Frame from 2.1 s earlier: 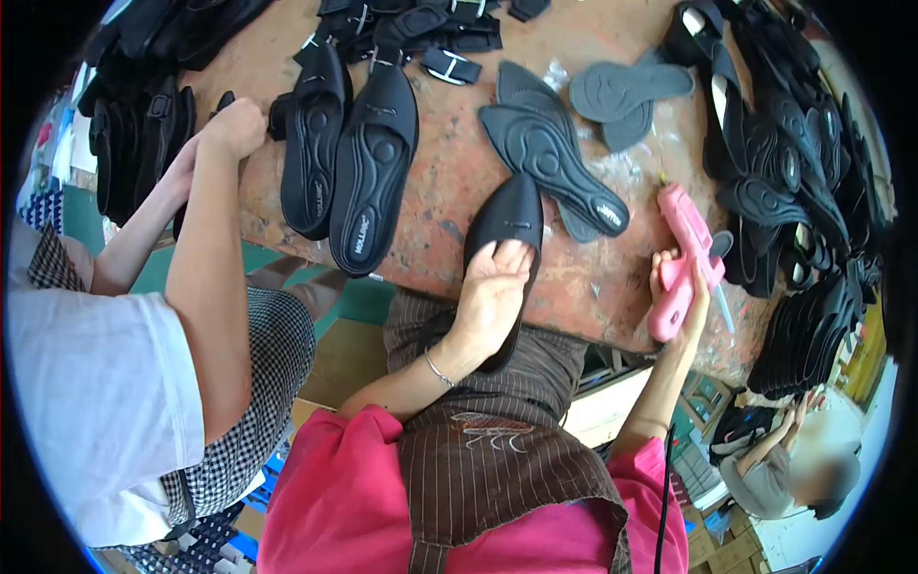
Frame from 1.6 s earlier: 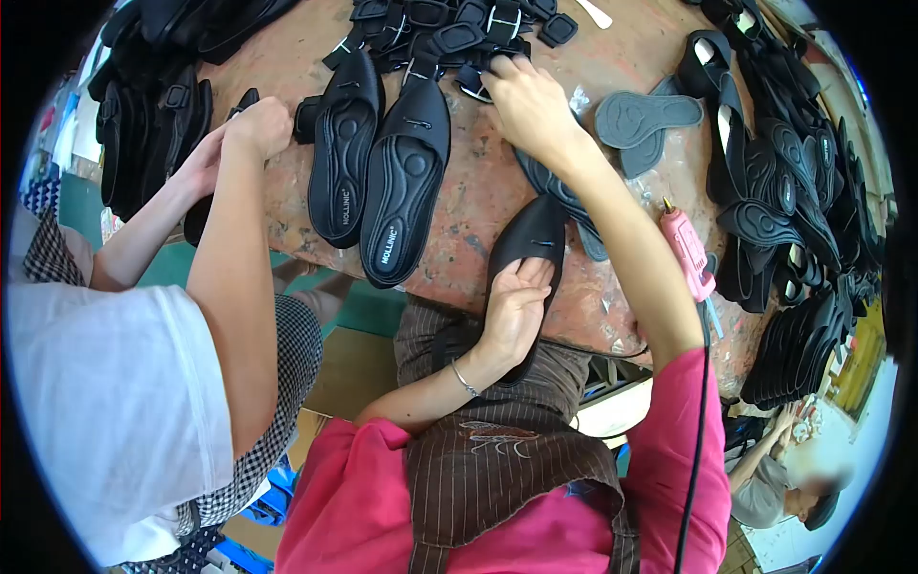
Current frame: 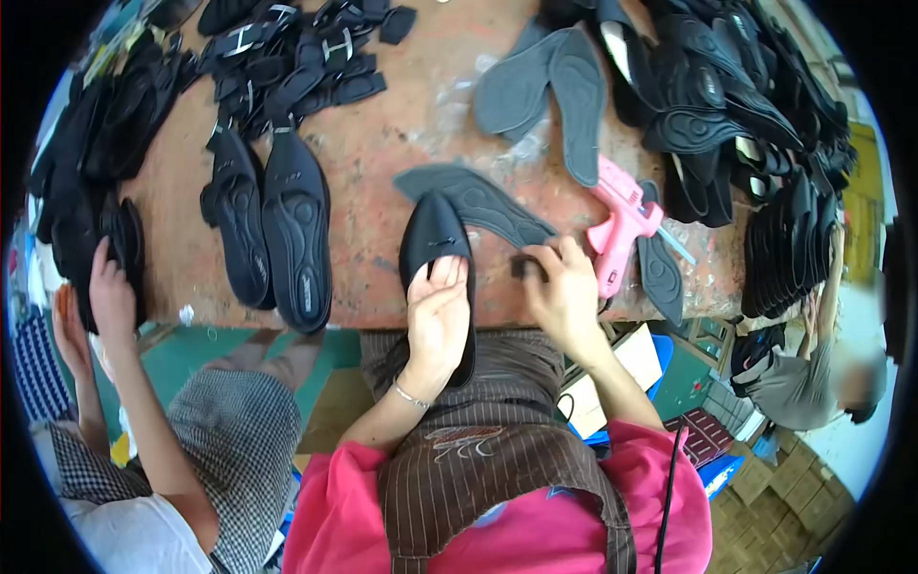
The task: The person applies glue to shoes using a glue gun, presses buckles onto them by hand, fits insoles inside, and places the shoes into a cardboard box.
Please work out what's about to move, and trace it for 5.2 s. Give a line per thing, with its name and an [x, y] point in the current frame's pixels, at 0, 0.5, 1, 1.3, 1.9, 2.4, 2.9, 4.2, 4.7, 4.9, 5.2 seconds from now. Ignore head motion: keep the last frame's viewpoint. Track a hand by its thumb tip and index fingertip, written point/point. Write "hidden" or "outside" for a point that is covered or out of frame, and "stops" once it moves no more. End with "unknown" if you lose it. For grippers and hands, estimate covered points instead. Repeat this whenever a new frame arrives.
black buckle ornament: [528, 265] [539, 262] [539, 262] [539, 262] [534, 261] [430, 242] [429, 238] [432, 240] hidden hidden hidden
bunch of dark insoles: [480, 201] [543, 90] [565, 66] [822, 78] hidden hidden hidden hidden hidden hidden hidden
left hand: [459, 286]/[441, 251] [459, 286]/[443, 250] [453, 284]/[443, 247] [452, 282]/[446, 253] [457, 282]/[442, 264] [454, 282]/[446, 241] [449, 276]/[442, 258] [434, 238]/[445, 231] [401, 247]/[431, 221] [416, 240]/[444, 226] [406, 237]/[436, 222]
right hand: [533, 271]/[534, 251] [511, 129]/[522, 81] [542, 62]/[529, 42] [813, 80]/[824, 74] [551, 281]/[541, 250] [463, 258]/[444, 219] [459, 251]/[439, 215] [456, 256]/[445, 216] [383, 170]/[409, 191] stops

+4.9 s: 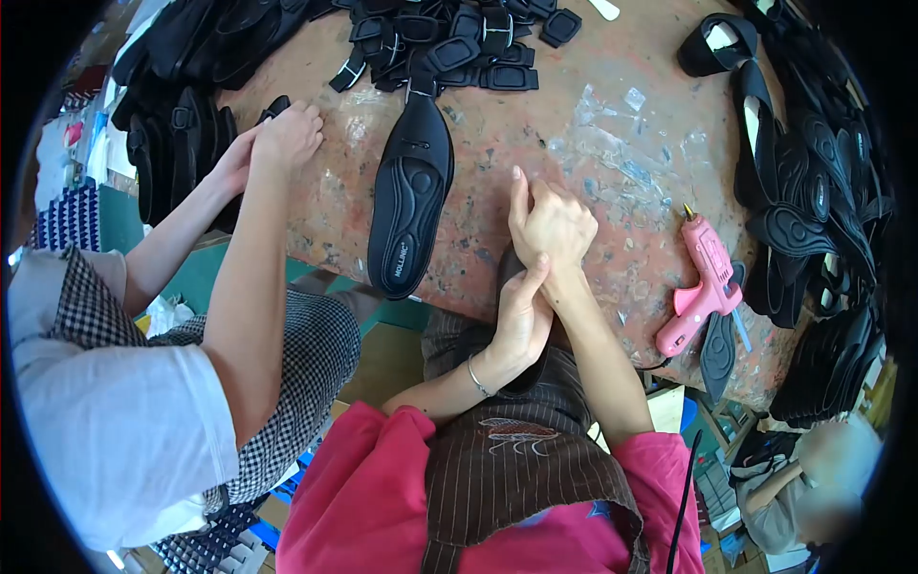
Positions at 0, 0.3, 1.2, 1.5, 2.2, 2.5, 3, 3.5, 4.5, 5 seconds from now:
black pointed flat shoe: [519, 294] [521, 292] [516, 235] [400, 198] [393, 225] [393, 225] [393, 225] [392, 229] [388, 236] [379, 202]
black flat shoe with buckle: hidden hidden hidden outside [475, 196] [532, 344] [525, 367] [435, 194] [321, 63] [321, 63]
left hand: [533, 254]/[557, 244] [525, 247]/[550, 238] [529, 207]/[538, 203] [392, 161]/[406, 156] [479, 195]/[531, 173] [546, 363]/[554, 314] [526, 389]/[540, 353] [393, 216]/[408, 208] [509, 292]/[508, 270] [459, 280]/[462, 247]
right hand: [519, 176]/[536, 205] [519, 172]/[535, 202] outside outside [540, 373]/[534, 346] [569, 317]/[579, 274] [571, 365]/[588, 327] [595, 347]/[612, 311] outside [809, 479]/[816, 488]

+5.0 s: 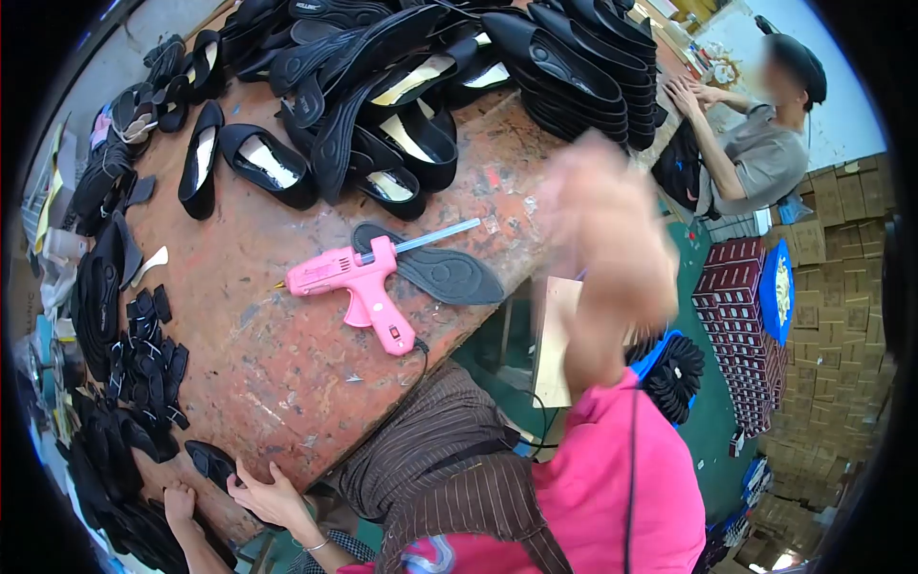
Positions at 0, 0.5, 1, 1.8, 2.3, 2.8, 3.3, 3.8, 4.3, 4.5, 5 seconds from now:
black pointed flat shoe: [222, 471] [213, 501] [206, 506] stops
stack of nested black shoes: [562, 79] [571, 83] [567, 103] [169, 265] [161, 376] [202, 363] [204, 458] [210, 451] [221, 459] [231, 455] [231, 455]
black flat shoe with insole: hidden hidden hidden [252, 6] [170, 288] [225, 308] [191, 413] [196, 397] [191, 443] [174, 443] [150, 301]
left hand: [259, 472]/[233, 462] [236, 500]/[214, 495] [257, 473]/[237, 466] [204, 404]/[184, 359] [155, 257]/[151, 247] [245, 221]/[251, 218] [212, 465]/[212, 453] [209, 473]/[210, 472] [192, 491]/[178, 477] [176, 489]/[162, 475] [130, 445]/[103, 453]
right hand: [532, 232]/[562, 207] [584, 145]/[627, 98] [566, 148]/[617, 121] [227, 404]/[228, 266] [229, 470]/[225, 456] [272, 482]/[253, 469] [255, 499]/[232, 485] [263, 484]/[251, 478] [262, 463]/[253, 460] [264, 422]/[257, 417] [352, 338]/[343, 311]

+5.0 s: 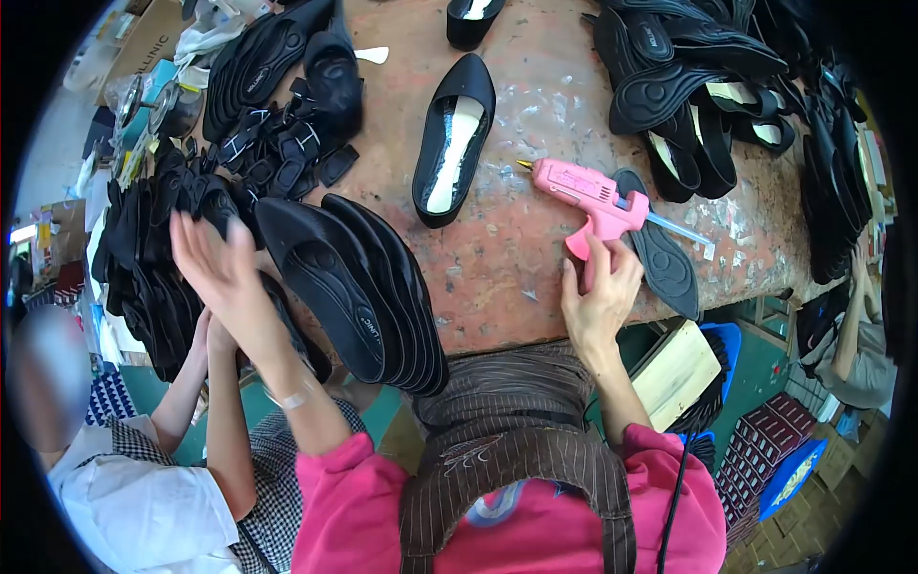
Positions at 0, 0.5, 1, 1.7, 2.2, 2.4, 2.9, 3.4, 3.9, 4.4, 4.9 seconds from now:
pink glue gun: [595, 208] [596, 174] [596, 182] stops
stack of nested black shoes: [359, 294] [353, 289] [282, 228] [281, 221] stops
black shoe without insole: [453, 141] [453, 141] [491, 208] [449, 220] [438, 228] [436, 230] [436, 226] [430, 217] [421, 217] stops
left hand: [238, 226]/[180, 217] [428, 354]/[338, 365] [330, 276]/[254, 290] [444, 302]/[437, 294] [436, 305]/[377, 281] [434, 306]/[372, 286] [439, 302]/[383, 279] [440, 298]/[393, 275] [438, 300]/[390, 277] [435, 298]/[391, 261] [436, 296]/[390, 271]
right hand: [576, 265]/[592, 238] [586, 220]/[594, 182] [491, 302]/[489, 290] [774, 89]/[772, 77] [769, 61]/[765, 67] [787, 70]/[789, 57] [792, 54]/[805, 47] [710, 3]/outside outside outside outside

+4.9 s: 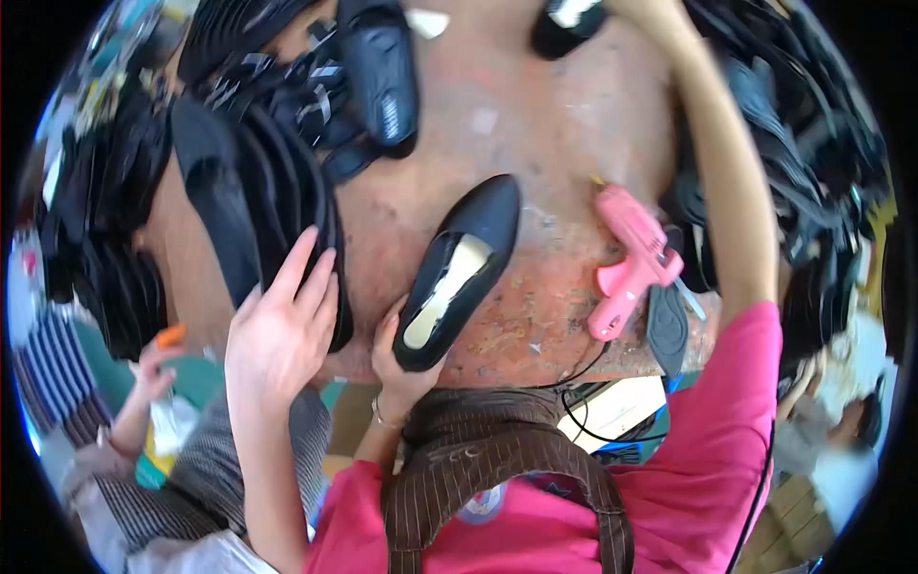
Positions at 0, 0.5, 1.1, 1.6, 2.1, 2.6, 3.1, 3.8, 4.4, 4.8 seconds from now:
black shoe without insole: [456, 273] [491, 319] [503, 318] [489, 324] [475, 304] [478, 309] [477, 257] [717, 391] [732, 374] [692, 440]
open cardboard box: hidden hidden hidden [550, 526] [518, 526] [525, 533] [524, 534] [560, 517] [574, 515] [586, 513]
left hand: [445, 339]/[399, 309] [207, 258]/[285, 214] [383, 222]/[408, 202] [436, 314]/[464, 298] [399, 338]/[423, 321] [426, 334]/[435, 320] [408, 292]/[420, 281] [611, 419]/[616, 411] [682, 408]/[679, 402] [573, 413]/[575, 402]
right hand: outside [714, 355]/[714, 341] [760, 331]/[762, 323] [545, 483]/[556, 493] [530, 510]/[528, 515] [530, 488]/[530, 485] [533, 487]/[532, 485] [598, 488]/[596, 490] [718, 344]/[713, 342] [685, 424]/[698, 419]

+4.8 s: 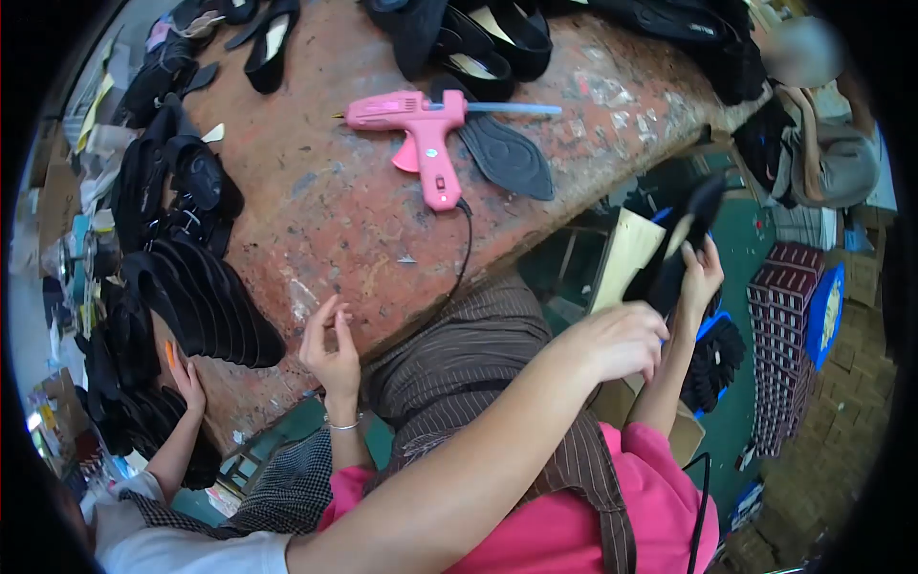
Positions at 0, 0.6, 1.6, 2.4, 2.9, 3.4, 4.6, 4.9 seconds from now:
pink glue gun: [416, 132] hidden [419, 132] [454, 191] [433, 250] [422, 245] [451, 168] [420, 188]
black shoe without insole: [681, 244] [642, 310] hidden hidden hidden hidden hidden hidden
black flat shoe with insole: hidden hidden [285, 305] [364, 288] [365, 280] [353, 283] [220, 349] [213, 371]
black flat shoe with insole: hidden hidden [233, 268] [267, 298] stops
left hand: [414, 291]/[411, 280] [210, 315]/[218, 304] [236, 283]/[230, 297] [371, 323]/[345, 300] [370, 279]/[347, 269] [363, 275]/[341, 261] [258, 379]/[237, 362] [210, 365]/[206, 367]
right hand: [683, 243]/[697, 228] [673, 309]/[676, 302] [415, 169]/[447, 150] [451, 256]/[436, 221] [442, 284]/[433, 272] [429, 286]/[429, 272] [456, 222]/[456, 215] [421, 241]/[421, 229]

